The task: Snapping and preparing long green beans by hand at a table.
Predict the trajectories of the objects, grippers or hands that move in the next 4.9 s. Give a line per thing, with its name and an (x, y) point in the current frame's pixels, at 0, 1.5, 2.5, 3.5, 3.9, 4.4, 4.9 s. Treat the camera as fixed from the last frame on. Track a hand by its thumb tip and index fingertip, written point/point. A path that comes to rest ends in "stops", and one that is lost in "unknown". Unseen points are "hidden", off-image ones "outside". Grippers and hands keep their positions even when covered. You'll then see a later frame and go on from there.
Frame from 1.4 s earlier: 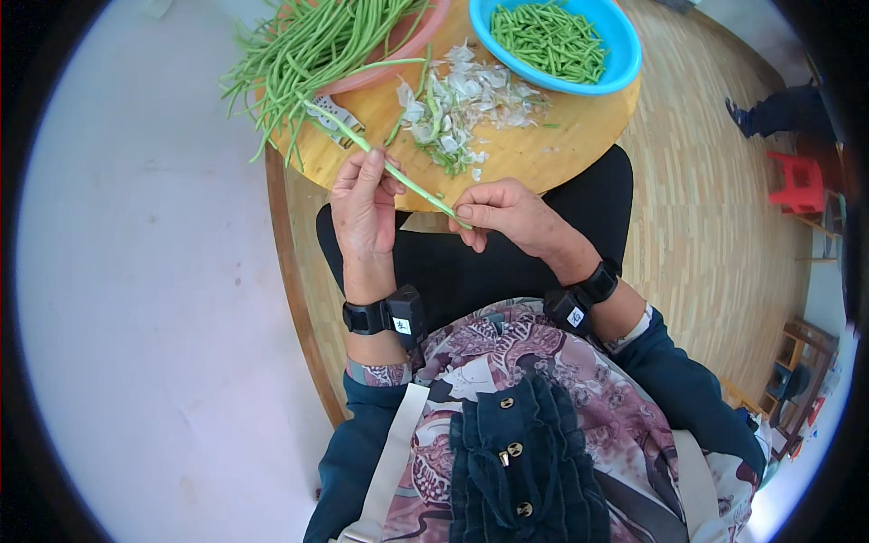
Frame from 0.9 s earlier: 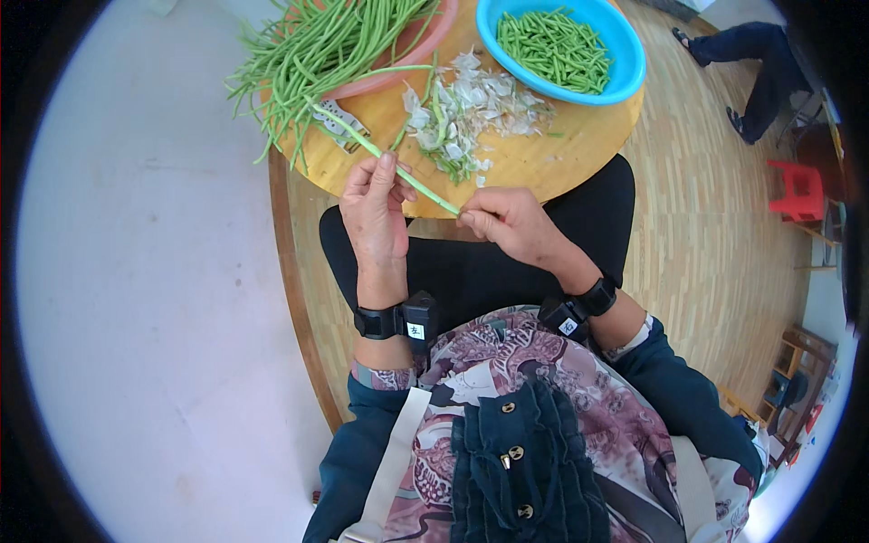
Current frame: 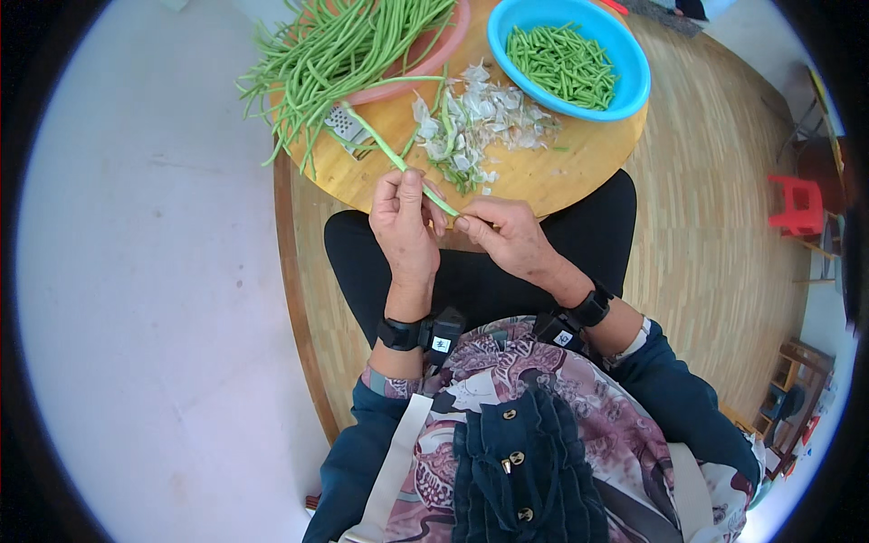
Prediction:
long green bean: (402, 166) (439, 157) (413, 166) (442, 203) (448, 198) (438, 105) (432, 134)
left hand: (404, 174)/(420, 176) (461, 200)/(460, 186) (452, 201)/(452, 193) (450, 201)/(458, 195) (449, 202)/(448, 186) (440, 126)/(436, 105) (386, 177)/(379, 168)
right hand: (463, 226)/(467, 227) (473, 220)/(477, 211) (468, 215)/(469, 209) (478, 239)/(481, 232) (483, 257)/(485, 250) (492, 251)/(494, 248) (498, 152)/(495, 152)

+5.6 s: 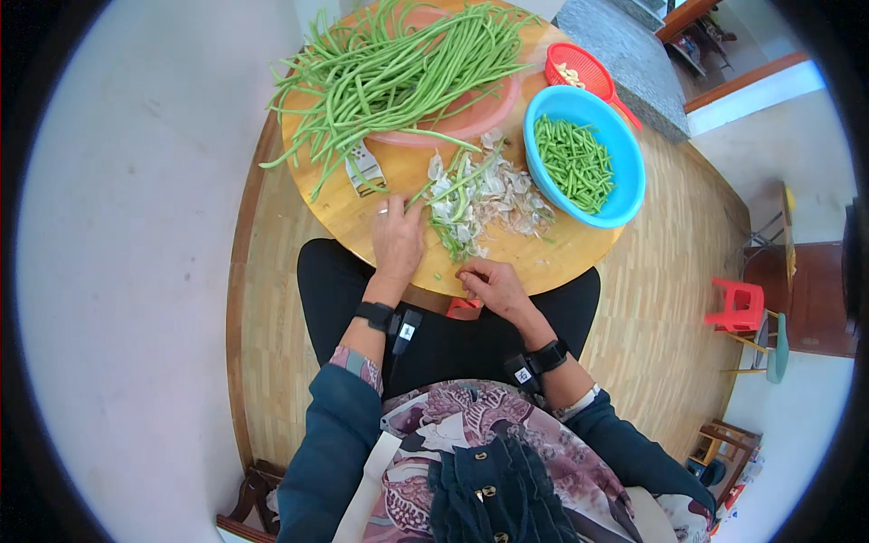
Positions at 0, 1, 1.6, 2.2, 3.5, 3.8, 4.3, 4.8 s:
long green bean: (448, 189) (445, 193) (468, 229) (469, 224) (482, 225) (473, 231) (464, 226) (452, 227)
left hand: (418, 219)/(421, 202) (414, 216)/(412, 216) (456, 244)/(467, 243) (457, 242)/(462, 243) (459, 248)/(463, 254) (469, 251)/(471, 252) (466, 247)/(471, 249) (451, 242)/(463, 244)
right hand: (465, 277)/(463, 276) (457, 269)/(448, 271) (476, 273)/(467, 281) (463, 280)/(464, 276) (481, 247)/(474, 253) (468, 276)/(471, 277) (471, 277)/(468, 280) (470, 277)/(474, 277)

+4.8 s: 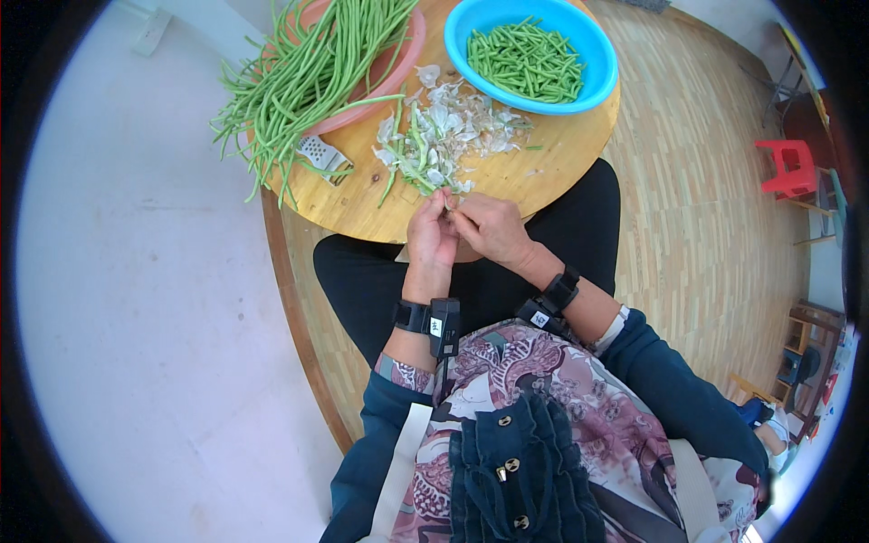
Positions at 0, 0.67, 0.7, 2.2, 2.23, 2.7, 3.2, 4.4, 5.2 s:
long green bean: (424, 176) (447, 167) (448, 167) (430, 179) (430, 179) (428, 190) (443, 194) stops
left hand: (434, 189)/(447, 187) (448, 201)/(458, 206) (448, 201)/(458, 207) (443, 194)/(451, 196) (443, 193)/(450, 195) (437, 193)/(444, 198) (460, 198)/(463, 203) (435, 193)/(444, 197) (447, 197)/(450, 202)
right hand: (455, 217)/(462, 215) (450, 188)/(448, 201) (450, 189)/(449, 202) (457, 216)/(468, 217) (457, 216)/(468, 216) (459, 168)/(455, 179) (450, 184)/(445, 186) (468, 175)/(458, 189) (452, 207)/(459, 204)

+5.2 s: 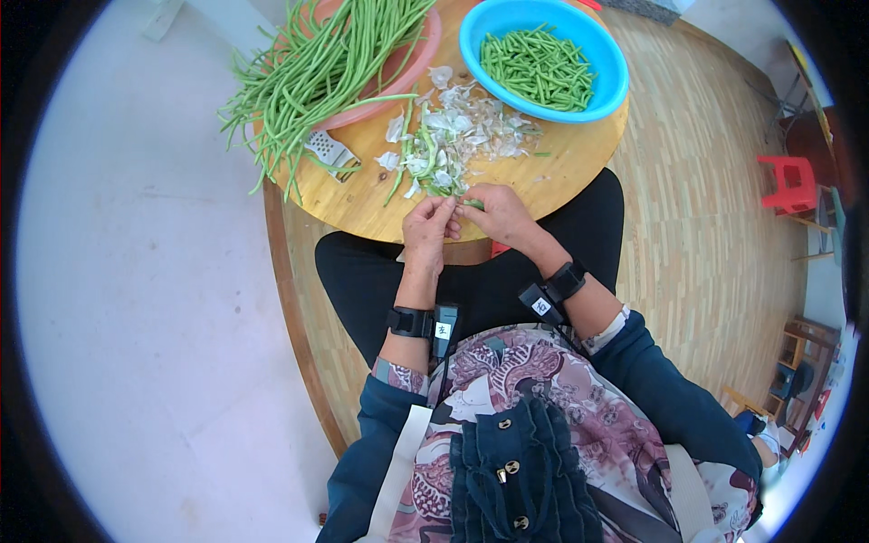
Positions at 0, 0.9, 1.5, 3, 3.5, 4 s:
long green bean: (452, 201) (434, 188) hidden hidden hidden hidden
pale thick green bean: (430, 151) (430, 151) (430, 146) (424, 158) (420, 163) (408, 160)
left hand: (454, 199)/(457, 204) (440, 179)/(442, 188) (436, 165)/(425, 163) (405, 178)/(418, 179) (391, 182)/(413, 182) (387, 184)/(403, 179)
right hand: (459, 210)/(466, 206) (453, 96)/(457, 91) (475, 169)/(472, 163) (448, 208)/(450, 211) (435, 230)/(438, 231) (456, 178)/(459, 168)

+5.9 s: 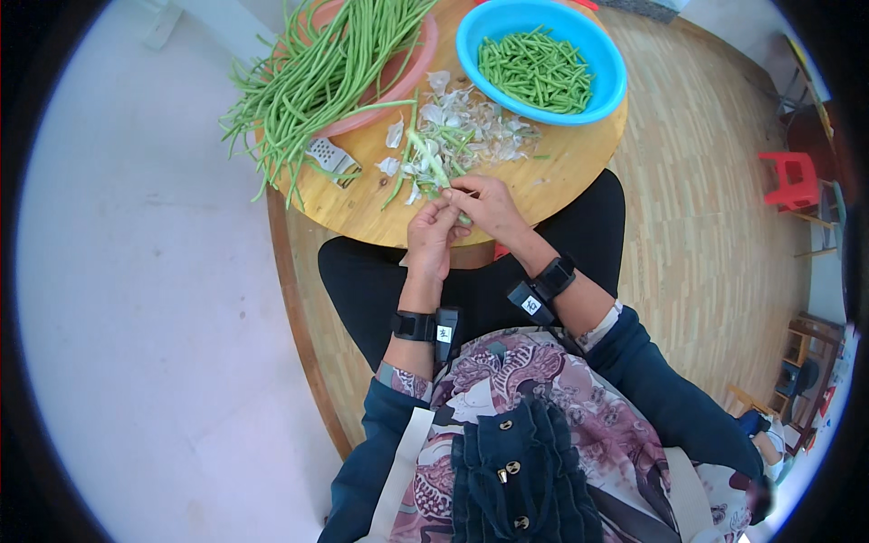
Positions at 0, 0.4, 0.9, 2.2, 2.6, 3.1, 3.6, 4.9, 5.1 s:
pale thick green bean: (434, 168) (425, 181) (422, 201) (455, 205) (457, 207) hidden hidden hidden hidden
thin green bean: (409, 147) (409, 147) (409, 147) (409, 147) (409, 147) (409, 147) (407, 151) (451, 170) (456, 160)
left hand: (452, 203)/(457, 196) (437, 194)/(439, 189) (421, 199)/(433, 198) (455, 209)/(462, 214) (455, 204)/(465, 212) (445, 177)/(442, 162) (387, 203)/(382, 199) (460, 185)/(471, 188) (459, 186)/(467, 191)
right hand: (450, 197)/(452, 191) (454, 204)/(457, 207) (445, 229)/(441, 221) (470, 213)/(469, 208) (478, 186)/(471, 182) (483, 171)/(483, 154) (470, 224)/(468, 222) (474, 205)/(465, 222) (464, 215)/(464, 235)

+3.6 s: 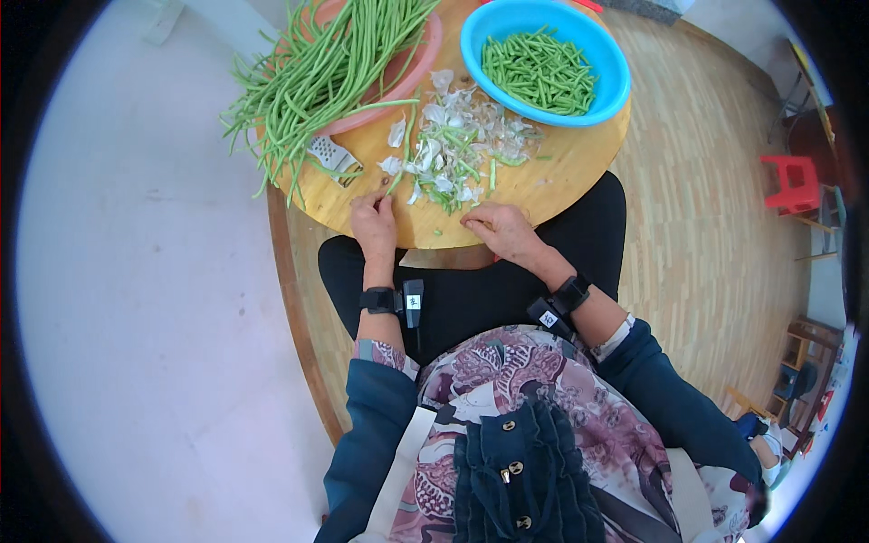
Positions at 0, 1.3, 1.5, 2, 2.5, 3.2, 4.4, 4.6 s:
thin green bean: (407, 149) (449, 168) (453, 158) (439, 172) (451, 157) (433, 172) (429, 169) (423, 169)
left hand: (388, 201)/(383, 196) (462, 184)/(473, 187) (460, 185)/(468, 191) (445, 190)/(456, 191) (449, 197)/(452, 196) (432, 180)/(445, 179) (436, 178)/(446, 172) (434, 180)/(440, 173)
right hand: (471, 223)/(469, 222) (475, 204)/(466, 222) (465, 214)/(465, 234) (475, 180)/(480, 169) (465, 182)/(462, 186) (451, 225)/(451, 219) (460, 192)/(456, 189) (455, 199)/(452, 197)

